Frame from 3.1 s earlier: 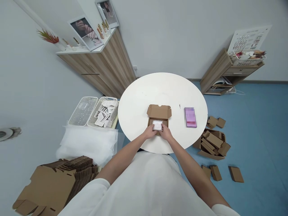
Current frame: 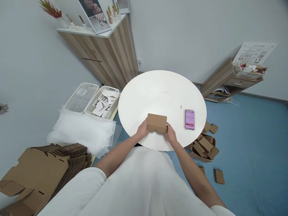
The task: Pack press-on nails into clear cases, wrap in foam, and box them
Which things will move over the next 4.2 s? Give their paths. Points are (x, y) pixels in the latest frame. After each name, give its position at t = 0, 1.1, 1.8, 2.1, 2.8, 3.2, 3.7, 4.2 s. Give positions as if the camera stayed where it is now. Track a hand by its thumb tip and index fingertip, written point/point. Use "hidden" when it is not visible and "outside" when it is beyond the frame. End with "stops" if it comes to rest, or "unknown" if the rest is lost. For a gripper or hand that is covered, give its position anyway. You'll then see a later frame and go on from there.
left hand: (151, 129)/(150, 118) (152, 120)/(149, 117) (151, 122)/(150, 118) (149, 124)/(149, 120) (148, 124)/(150, 120) (149, 125)/(151, 120) (150, 128)/(151, 121) (147, 128)/(149, 124)
right hand: (166, 132)/(166, 122) (167, 120)/(166, 119) (168, 126)/(166, 120) (169, 126)/(166, 123) (170, 128)/(166, 126) (168, 130)/(167, 122) (168, 128)/(168, 123) (166, 132)/(166, 126)

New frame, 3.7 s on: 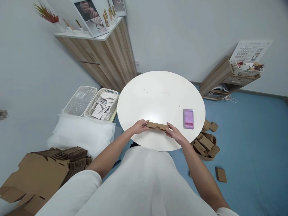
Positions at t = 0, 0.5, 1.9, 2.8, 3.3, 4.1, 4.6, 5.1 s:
brown cardboard mailer box: (157, 127) (157, 127) (146, 128) (170, 137) (242, 157) hidden hidden hidden
left hand: (149, 128)/(150, 121) (146, 129)/(148, 124) (137, 129)/(139, 126) (164, 133)/(161, 131) (233, 155)/(225, 144) (164, 135)/(164, 129) (127, 130)/(127, 125) (108, 130)/(107, 127)
right hand: (167, 128)/(167, 123) (165, 132)/(165, 126) (154, 136)/(157, 129) (180, 140)/(180, 139) unknown

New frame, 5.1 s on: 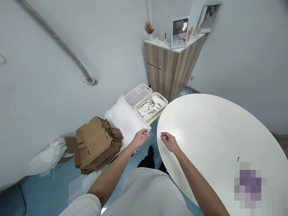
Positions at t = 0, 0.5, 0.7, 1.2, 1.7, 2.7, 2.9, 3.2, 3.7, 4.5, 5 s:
white card of purple press-on nails: hidden hidden hidden (146, 109) (150, 109) (198, 158) (201, 163) (198, 165) (202, 168) (198, 166) (190, 152)
left hand: (149, 134)/(148, 130) (146, 112)/(144, 110) unknown
right hand: (162, 137)/(160, 133) (150, 115)/(149, 113) (148, 112)/(149, 109) (146, 112)/(148, 108) (152, 113)/(152, 108) (204, 168)/(208, 157) (204, 176)/(209, 165) (212, 174)/(208, 169) (216, 170)/(212, 165) (203, 177)/(208, 161) (190, 160)/(197, 150)

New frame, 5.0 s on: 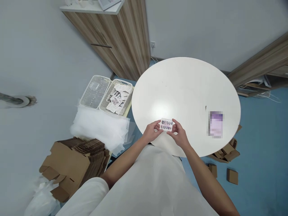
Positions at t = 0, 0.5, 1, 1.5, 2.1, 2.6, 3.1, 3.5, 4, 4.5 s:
white card of purple press-on nails: (166, 125) (142, 114) (139, 113) (139, 110) (139, 107) stops
left hand: (162, 131)/(161, 121) (139, 119)/(139, 111) (136, 117)/(137, 110) (135, 117)/(137, 109) (136, 114)/(137, 106) (131, 117)/(132, 112) (119, 133)/(120, 128) (97, 137)/(100, 129) (89, 107)/(91, 106) (85, 88)/(90, 88)
right hand: (167, 132)/(172, 120) (144, 119)/(147, 110) (140, 116)/(145, 109) (139, 114)/(144, 110) (138, 112)/(144, 108) (144, 114)/(146, 112) (142, 124)/(143, 124) (108, 126)/(111, 122) (98, 103)/(100, 99) (97, 91)/(96, 84)

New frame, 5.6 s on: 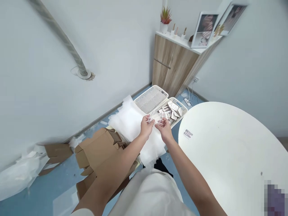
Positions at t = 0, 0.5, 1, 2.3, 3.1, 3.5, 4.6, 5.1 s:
clear hinged plastic case: (156, 120) (179, 160) (219, 191) (233, 186) (231, 187) (236, 193) (224, 177) (220, 175)
left hand: (155, 120)/(151, 116) (175, 152)/(176, 151) (219, 181)/(214, 175) (234, 191)/(227, 186) (231, 199)/(227, 174) (238, 207)/(234, 183) (222, 187)/(216, 178) (217, 182)/(213, 175)
right hand: (156, 125)/(161, 118) (180, 168)/(180, 160) (235, 195)/(227, 187) (245, 192)/(238, 184) (238, 206)/(240, 195) (246, 211)/(247, 199) (238, 194)/(233, 184) (230, 192)/(228, 184)

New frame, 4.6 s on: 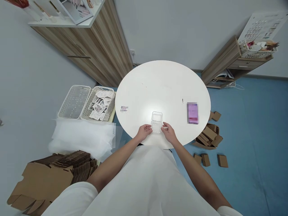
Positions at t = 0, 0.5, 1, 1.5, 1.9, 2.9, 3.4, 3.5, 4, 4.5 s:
white card of purple press-on nails: (124, 109) (124, 109) (124, 109) (124, 109) (124, 110) (128, 112) (156, 128) stops
left hand: (153, 131)/(151, 127) (155, 129)/(153, 126) (154, 132)/(155, 129) (136, 126)/(136, 121) (120, 114)/(120, 107) (125, 117)/(126, 107) (152, 133)/(154, 123) (154, 132)/(156, 123) (153, 131)/(156, 122) (153, 130)/(153, 124)
right hand: (162, 127)/(163, 122) (162, 129)/(163, 125) (162, 129)/(162, 124) (156, 124)/(159, 120) (130, 116)/(132, 109) (130, 117)/(133, 108) (159, 134)/(160, 124) (161, 134)/(162, 124) (161, 132)/(162, 123) (163, 131)/(164, 122)

